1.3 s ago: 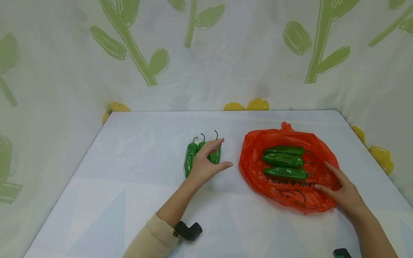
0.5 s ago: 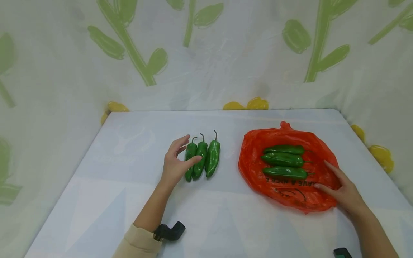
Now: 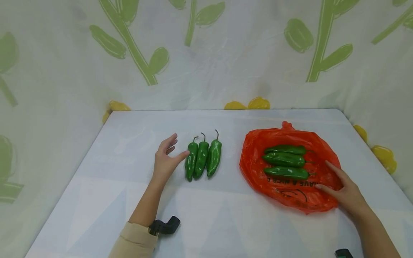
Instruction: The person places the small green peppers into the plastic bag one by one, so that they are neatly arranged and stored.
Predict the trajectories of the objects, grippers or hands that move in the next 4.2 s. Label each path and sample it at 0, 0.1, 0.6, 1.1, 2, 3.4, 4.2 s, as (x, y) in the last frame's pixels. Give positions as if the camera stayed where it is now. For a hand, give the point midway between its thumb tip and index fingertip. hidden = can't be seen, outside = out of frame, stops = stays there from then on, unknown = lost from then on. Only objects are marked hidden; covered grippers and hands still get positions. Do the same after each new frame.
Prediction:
small green pepper: (191, 160) (191, 160) (191, 160) (191, 159) (189, 155) (196, 146) (226, 144)
left hand: (181, 144) (182, 144) (185, 149) (192, 154) (190, 153) (196, 146) (226, 144)

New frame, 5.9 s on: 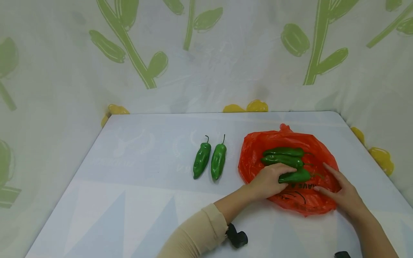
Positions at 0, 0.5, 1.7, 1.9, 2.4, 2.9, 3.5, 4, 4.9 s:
small green pepper: (294, 177) (298, 186) (294, 186) stops
left hand: (292, 178) (298, 187) (293, 182) (287, 177) (271, 163) (251, 154) (229, 146) (208, 143) (203, 152)

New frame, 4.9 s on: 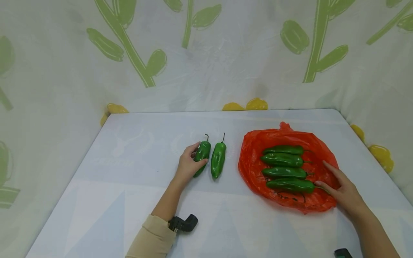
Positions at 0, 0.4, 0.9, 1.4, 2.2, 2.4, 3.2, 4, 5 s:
small green pepper: (202, 157) (202, 153) (200, 148) (203, 145) (222, 140) (230, 140) (267, 149) (286, 152) (286, 152)
left hand: (202, 151) (202, 152) (200, 149) (202, 146) (223, 140) (231, 139) (267, 150) (287, 151) (288, 154)

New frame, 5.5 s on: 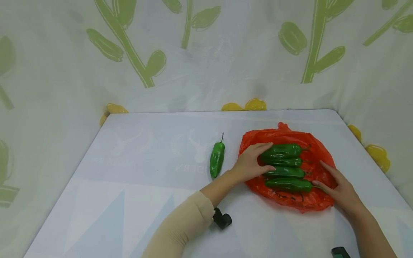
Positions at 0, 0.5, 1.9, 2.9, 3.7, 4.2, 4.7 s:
small green pepper: (217, 159) (217, 159) (217, 153) (222, 150) (242, 150) (257, 152) (275, 155)
left hand: (273, 156) (249, 148) (215, 152) (223, 149) (242, 149) (257, 152) (275, 156)

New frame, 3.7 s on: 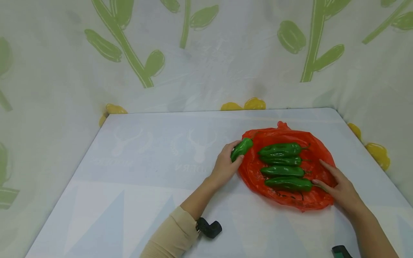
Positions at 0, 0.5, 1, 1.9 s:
small green pepper: (241, 150) (256, 151) (274, 155) (292, 164)
left hand: (242, 149) (257, 151) (275, 155) (294, 165)

